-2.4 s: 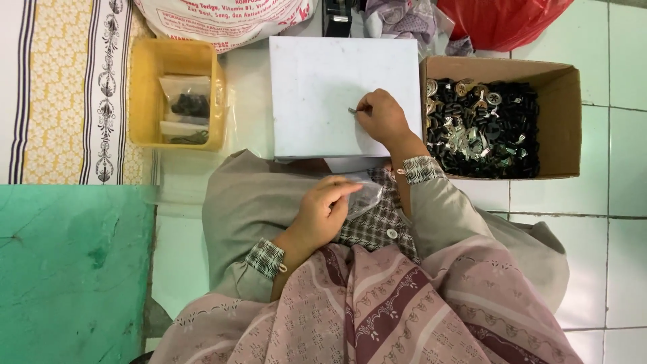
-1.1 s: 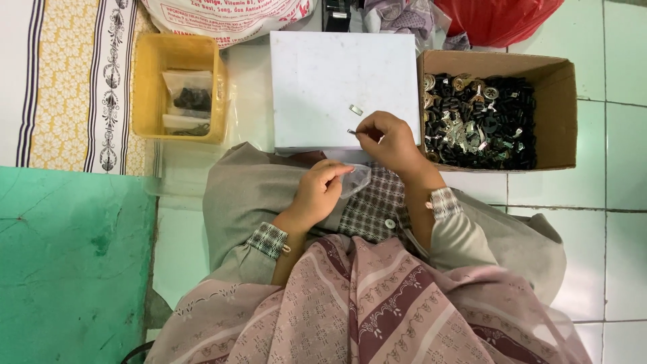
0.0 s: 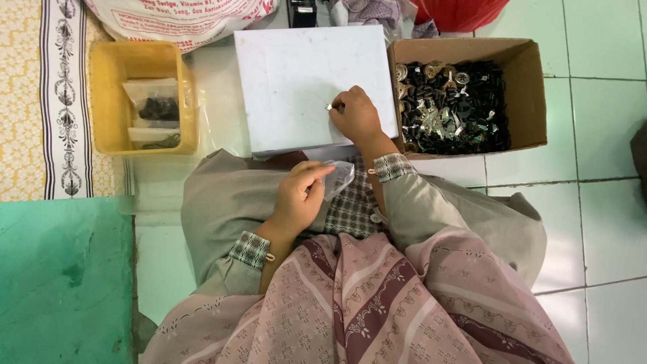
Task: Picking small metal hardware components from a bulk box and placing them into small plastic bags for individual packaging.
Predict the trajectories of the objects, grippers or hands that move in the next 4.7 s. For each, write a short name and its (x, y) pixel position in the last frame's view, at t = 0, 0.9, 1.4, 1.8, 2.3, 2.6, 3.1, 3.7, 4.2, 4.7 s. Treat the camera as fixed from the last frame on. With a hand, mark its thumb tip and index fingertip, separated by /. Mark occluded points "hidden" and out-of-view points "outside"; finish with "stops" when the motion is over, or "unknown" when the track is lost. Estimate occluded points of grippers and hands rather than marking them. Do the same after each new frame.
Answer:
small clear plastic bag: (340, 177) (333, 201) (348, 231) (334, 232) (355, 233) (355, 224) (354, 211) (344, 189) (350, 199) (342, 201)
left hand: (318, 179)/(336, 166) (316, 189)/(332, 179) (324, 228)/(348, 223) (338, 239)/(337, 209) (345, 224)/(337, 218) (349, 239)/(342, 234) (345, 217)/(334, 220) (334, 216)/(326, 208) (331, 214)/(325, 203) (337, 209)/(327, 204)
right hand: (334, 109)/(338, 105) (345, 205)/(345, 192) (359, 236)/(356, 240) (365, 246)/(364, 243) (379, 261)/(382, 247) (350, 270)/(349, 269) (394, 263)/(403, 214) (461, 202)/(477, 204) (406, 227)/(413, 224) (349, 233)/(361, 237)

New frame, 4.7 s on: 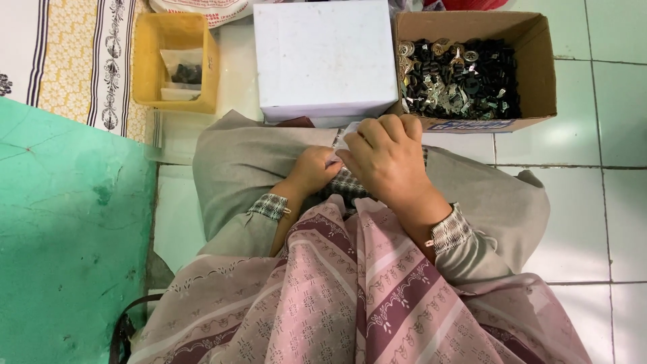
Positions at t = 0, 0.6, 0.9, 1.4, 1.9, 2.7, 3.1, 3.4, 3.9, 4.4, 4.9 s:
small clear plastic bag: (345, 140) (358, 154) (364, 156) (368, 156) (380, 171) (354, 30) (344, 51) (336, 58) (337, 60) (342, 52) (340, 58)
left hand: (344, 164)/(335, 160) (344, 168)/(340, 166) (340, 168)/(338, 154) (355, 165)/(356, 147) (349, 166)/(362, 163) (333, 32)/(339, 18) (328, 92)/(331, 94) (324, 95)/(323, 96) (352, 88)/(361, 58) (336, 79)/(339, 71) (311, 108)/(324, 92)
right hand: (342, 139)/(353, 142) (357, 161)/(362, 164) (422, 155)/(427, 131) (384, 159)/(384, 157) (386, 180)/(388, 173) (381, 39)/(387, 29) (357, 102)/(358, 96) (362, 100)/(359, 95) (356, 98)/(357, 95) (358, 99)/(351, 88) (360, 106)/(356, 98)

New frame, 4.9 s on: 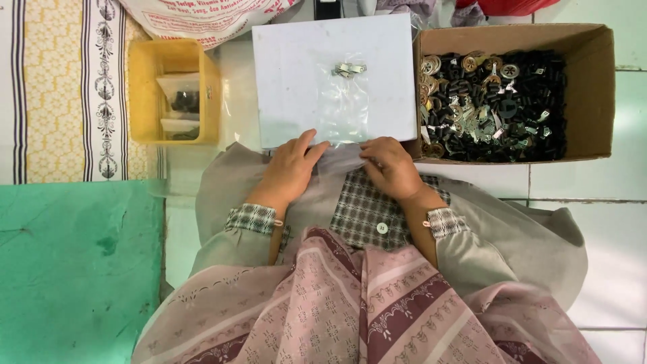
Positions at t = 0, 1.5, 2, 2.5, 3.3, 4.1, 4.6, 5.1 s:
small clear plastic bag: (343, 104) (342, 119) (341, 118) (343, 116) (340, 124) (340, 127) (339, 129) (341, 121)
left hand: (311, 158)/(325, 143) (324, 147)/(318, 135) (319, 143)/(318, 133) (325, 161)/(323, 154) (329, 166)/(327, 169) (330, 179)/(326, 150) (323, 171)/(322, 171) (323, 159)/(324, 156)
right hand: (364, 158)/(360, 150) (363, 151)/(371, 140) (362, 154)/(363, 145) (363, 159)/(362, 153) (368, 163)/(377, 153) (362, 175)/(356, 169) (362, 172)/(359, 171) (366, 158)/(367, 149)

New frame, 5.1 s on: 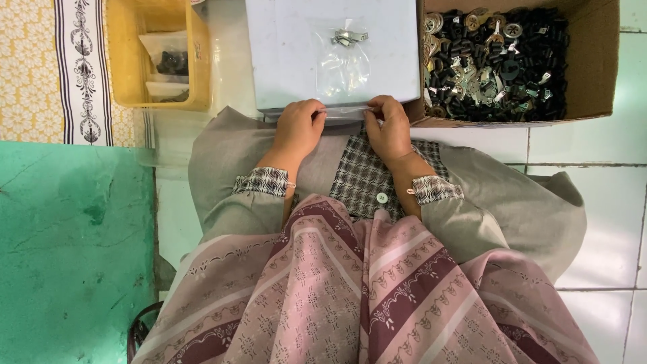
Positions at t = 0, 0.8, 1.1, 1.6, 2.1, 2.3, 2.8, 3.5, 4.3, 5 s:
left hand: (322, 114)/(323, 111) (335, 101)/(336, 111) (333, 100)/(336, 101) (326, 91)/(329, 76) (341, 115)/(340, 96) (341, 118)/(342, 95) (341, 118)/(342, 100) (333, 95)/(341, 79) (333, 97)/(340, 92) (343, 108)/(341, 96)
right hand: (368, 112)/(370, 103) (361, 107)/(364, 98) (361, 106)/(359, 98) (364, 99)/(364, 86) (362, 97)/(360, 90) (364, 97)/(358, 84) (360, 117)/(355, 100) (366, 97)/(364, 94) (361, 95)/(360, 92) (354, 101)/(353, 92)

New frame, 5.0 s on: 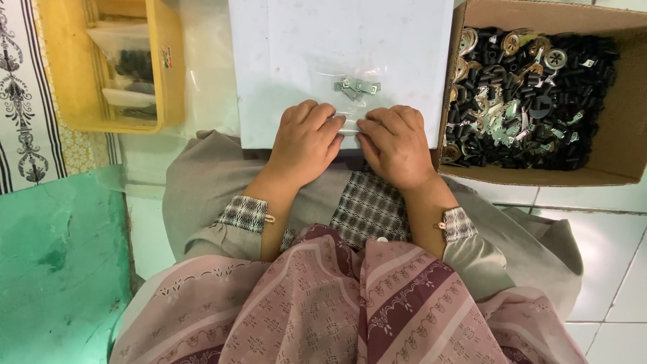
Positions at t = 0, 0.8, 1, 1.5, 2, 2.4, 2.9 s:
left hand: (343, 133)/(342, 121) (335, 122)/(342, 112) (335, 115)/(339, 108) (349, 142)/(353, 111) (351, 137)/(354, 113) (353, 132)/(358, 108) (346, 135)/(357, 110)
right hand: (358, 130)/(358, 121) (369, 120)/(368, 114) (369, 117)/(368, 111) (365, 116)/(369, 105) (372, 117)/(373, 109) (361, 144)/(375, 109) (362, 140)/(371, 107)

